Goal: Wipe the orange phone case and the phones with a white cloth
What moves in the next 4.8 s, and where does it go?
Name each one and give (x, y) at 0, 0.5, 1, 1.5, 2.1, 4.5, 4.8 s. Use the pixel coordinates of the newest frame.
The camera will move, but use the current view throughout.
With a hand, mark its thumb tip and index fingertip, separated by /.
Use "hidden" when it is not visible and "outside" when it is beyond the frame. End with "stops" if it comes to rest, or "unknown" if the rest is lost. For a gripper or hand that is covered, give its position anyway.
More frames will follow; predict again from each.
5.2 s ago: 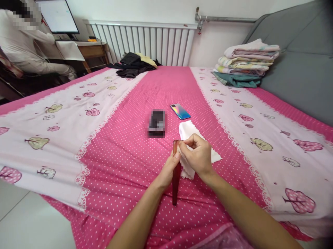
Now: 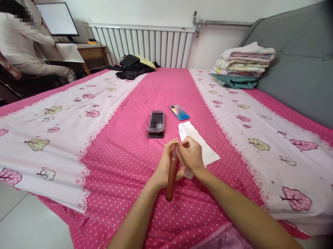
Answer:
translucent orange phone case: (172, 173) (171, 171) hidden hidden (166, 154) hidden (154, 147)
right hand: (178, 143)/(181, 148) (177, 145)/(182, 151) (174, 148)/(180, 154) (173, 145)/(178, 150) (176, 144)/(177, 147) (176, 149)/(173, 144) (172, 146)/(176, 145)

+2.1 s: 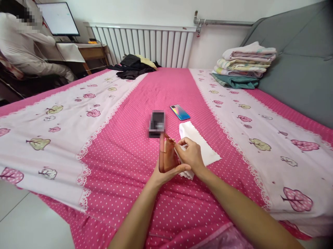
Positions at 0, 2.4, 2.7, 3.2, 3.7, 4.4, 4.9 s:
translucent orange phone case: (167, 154) hidden (155, 147) (148, 141) (159, 140) stops
small white wiping cloth: (186, 172) (185, 172) (183, 166) (182, 165) (180, 170) stops
right hand: (177, 144)/(177, 147) (176, 149)/(173, 144) (173, 146)/(177, 145) (171, 147)/(173, 146) (165, 157)/(164, 154) (164, 163)/(163, 157) (165, 163)/(161, 159)

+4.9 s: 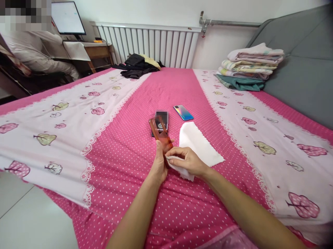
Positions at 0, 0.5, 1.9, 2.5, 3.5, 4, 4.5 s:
translucent orange phone case: (162, 138) (162, 142) (163, 144) (165, 143) (168, 144) (177, 146) (168, 143)
small white wiping cloth: (183, 169) (182, 172) (184, 173) (183, 167) (181, 154) (187, 168) (177, 162)
left hand: (158, 139)/(174, 142) (157, 137)/(173, 144) (154, 139)/(174, 144) (157, 138)/(175, 140) (161, 140)/(177, 137) (171, 142)/(184, 141) (161, 140)/(175, 137)
right hand: (168, 162)/(165, 158) (170, 163)/(165, 167) (174, 161)/(171, 166) (175, 156)/(170, 152) (174, 151)/(173, 147) (185, 143)/(181, 140) (171, 158)/(166, 159)

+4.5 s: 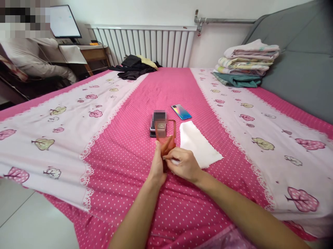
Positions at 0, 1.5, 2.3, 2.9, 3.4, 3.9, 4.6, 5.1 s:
translucent orange phone case: (165, 143) (174, 147) (178, 144) (161, 143) (169, 145) (159, 142) (174, 141) (179, 140)
small white wiping cloth: (175, 162) (189, 160) (186, 164) (188, 163) (187, 165) (177, 162) (186, 164) (186, 162)
left hand: (159, 140)/(172, 137) (166, 141)/(182, 139) (173, 144)/(185, 147) (151, 137)/(169, 133) (161, 140)/(177, 137) (148, 137)/(168, 133) (169, 147)/(178, 141) (178, 151)/(182, 143)
right hand: (169, 158)/(164, 159) (187, 139)/(184, 137) (178, 151)/(173, 153) (180, 147)/(175, 147) (180, 145)/(175, 143) (170, 159)/(166, 159) (183, 141)/(180, 139) (187, 139)/(186, 138)

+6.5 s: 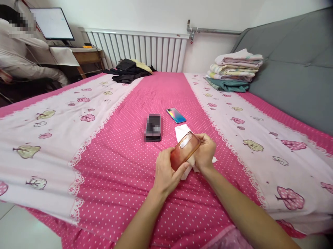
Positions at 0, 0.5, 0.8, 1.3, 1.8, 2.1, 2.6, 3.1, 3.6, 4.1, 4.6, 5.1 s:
translucent orange phone case: (184, 150) (183, 150) (180, 150) (157, 143) (177, 141) (168, 142) (146, 144) (142, 144) (147, 144) (168, 141) (157, 144) (153, 145)
small white wiping cloth: (189, 166) (182, 167) (177, 168) (170, 170) (183, 164) (178, 172) (177, 171) (176, 171) (176, 170) (178, 169) (168, 162) hidden
left hand: (186, 163)/(177, 149) (184, 163)/(175, 148) (181, 162)/(173, 147) (152, 152)/(163, 144) (176, 157)/(178, 148) (164, 155)/(170, 145) (135, 145)/(153, 141) (130, 146)/(151, 140) (138, 146)/(156, 141) (166, 155)/(171, 144) (153, 150)/(162, 144) (147, 146)/(160, 145)

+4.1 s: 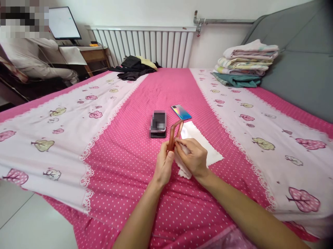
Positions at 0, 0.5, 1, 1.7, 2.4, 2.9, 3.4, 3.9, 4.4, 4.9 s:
translucent orange phone case: (173, 137) (162, 140) (157, 141) (156, 141) (154, 142) (150, 141) (147, 139) (153, 142) (156, 142) (152, 141)
small white wiping cloth: (183, 165) (173, 158) hidden hidden (173, 162) (175, 160) (169, 161) (172, 162) (171, 167) hidden
left hand: (171, 151)/(176, 140) (158, 145)/(166, 140) (152, 141)/(165, 141) (148, 144)/(164, 141) (146, 146)/(164, 140) (141, 146)/(160, 137) (139, 148)/(158, 137) (145, 152)/(162, 140) (148, 154)/(163, 139) (143, 149)/(160, 138)
right hand: (180, 144)/(175, 140) (172, 150)/(166, 144) (168, 155)/(165, 151) (169, 158)/(164, 159) (169, 160)/(163, 161) (170, 155)/(164, 155) (167, 161)/(161, 151) (168, 159)/(163, 158) (166, 165)/(161, 166) (166, 164)/(161, 165)

